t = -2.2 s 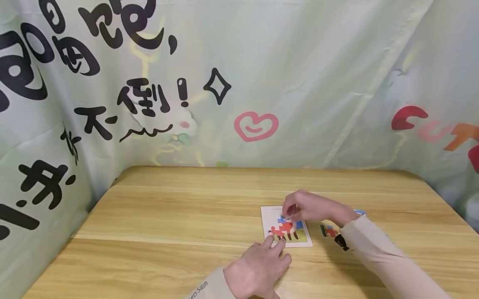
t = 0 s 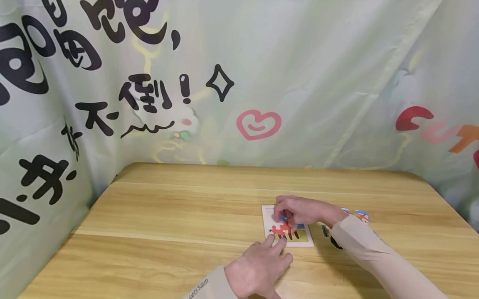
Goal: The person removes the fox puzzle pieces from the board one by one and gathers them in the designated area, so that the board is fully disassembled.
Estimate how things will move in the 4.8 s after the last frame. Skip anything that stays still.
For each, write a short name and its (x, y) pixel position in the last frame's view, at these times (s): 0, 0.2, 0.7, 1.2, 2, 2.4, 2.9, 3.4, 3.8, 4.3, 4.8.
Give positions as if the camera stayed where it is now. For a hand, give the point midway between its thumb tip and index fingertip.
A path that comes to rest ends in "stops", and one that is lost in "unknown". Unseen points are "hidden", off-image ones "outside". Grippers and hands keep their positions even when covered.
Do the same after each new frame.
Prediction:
red and blue fox body puzzle piece: (285, 223) (285, 223) (286, 222) (294, 215) (298, 217) (299, 218) (299, 218) (298, 217) hidden hidden hidden
left hand: (289, 287) (288, 287) (288, 287) (289, 287) (289, 287) (290, 287) (290, 286) (304, 283) (317, 274) (329, 269) (328, 268)
right hand: (290, 226) (289, 226) (292, 224) (300, 223) (295, 229) (295, 228) (296, 230) (297, 231) (300, 230) (300, 229) (296, 225)

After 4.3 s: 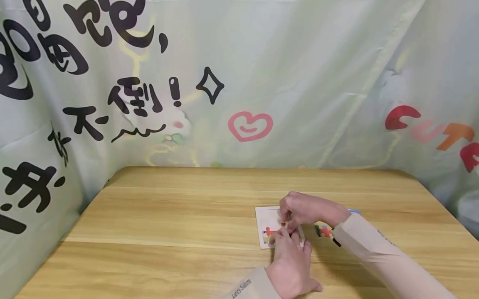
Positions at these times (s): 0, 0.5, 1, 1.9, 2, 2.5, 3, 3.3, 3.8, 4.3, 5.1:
red and blue fox body puzzle piece: hidden hidden hidden hidden hidden hidden (276, 213) (276, 210) (304, 207) (329, 217) (344, 234)
left hand: (322, 269) (321, 268) (317, 263) (319, 267) (319, 267) (318, 267) (318, 269) (317, 263) (317, 260) (304, 273) (300, 269)
right hand: (293, 230) (289, 226) (285, 224) (289, 228) (291, 228) (293, 229) (282, 215) (282, 212) (306, 205) (328, 214) (341, 228)

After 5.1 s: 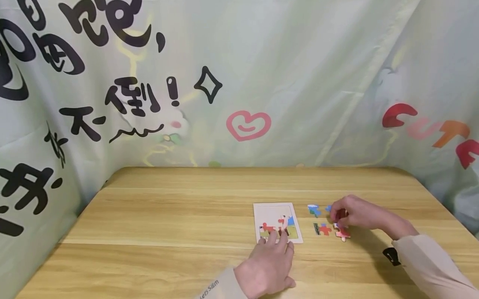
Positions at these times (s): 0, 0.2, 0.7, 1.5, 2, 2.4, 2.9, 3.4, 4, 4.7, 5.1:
white, red and blue fox chest puzzle piece: (287, 221) (287, 221) (287, 221) (286, 221) (286, 222) (287, 223) (287, 225) (286, 224) (285, 216) (311, 210) (328, 215)
right hand: (340, 226) (338, 222) (313, 216) (288, 223) (290, 224) (292, 224) (295, 227) (293, 226) (287, 217) (311, 209) (329, 216)

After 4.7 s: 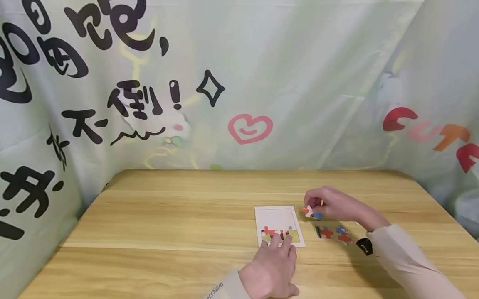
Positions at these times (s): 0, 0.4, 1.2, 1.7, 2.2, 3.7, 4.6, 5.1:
white, red and blue fox chest puzzle piece: (313, 213) (330, 218) (362, 234) (364, 236) stops
red and green fox tail corner puzzle piece: (268, 233) (268, 233) (268, 233) (268, 233) (268, 233) (269, 231) (270, 227) (281, 216)
left hand: (302, 273) (302, 273) (303, 274) (303, 272) (303, 277) (304, 282) stops
right hand: (313, 212) (331, 219) (360, 231) (364, 232) (341, 220) (278, 231) (279, 229) (286, 216)

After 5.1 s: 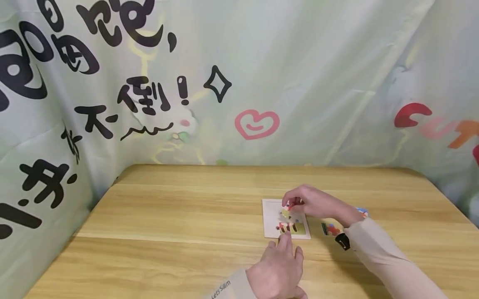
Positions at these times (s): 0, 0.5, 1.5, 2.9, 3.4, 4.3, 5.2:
red and green fox tail corner puzzle piece: (287, 212) (315, 214) (336, 247) (338, 252) stops
green fox legs puzzle piece: (286, 228) (286, 228) (286, 228) (287, 228) (288, 227) (295, 222) (329, 229)
right hand: (292, 212) (317, 214) (340, 245) (296, 230) (297, 230) (301, 221) (339, 230)

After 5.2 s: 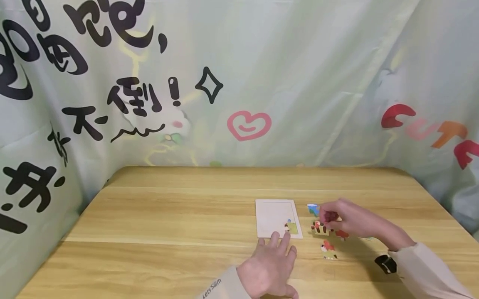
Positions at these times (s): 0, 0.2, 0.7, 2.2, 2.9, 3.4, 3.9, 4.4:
green fox legs puzzle piece: (320, 228) (325, 231) (339, 242) (346, 255) stops
yellow-green grass corner puzzle piece: (291, 228) (291, 228) (291, 228) (291, 228) (292, 227) (293, 226) (319, 223) (339, 231)
right hand: (330, 228) (334, 232) (349, 242) (304, 226) (296, 226) (298, 222) (323, 219) (345, 227)

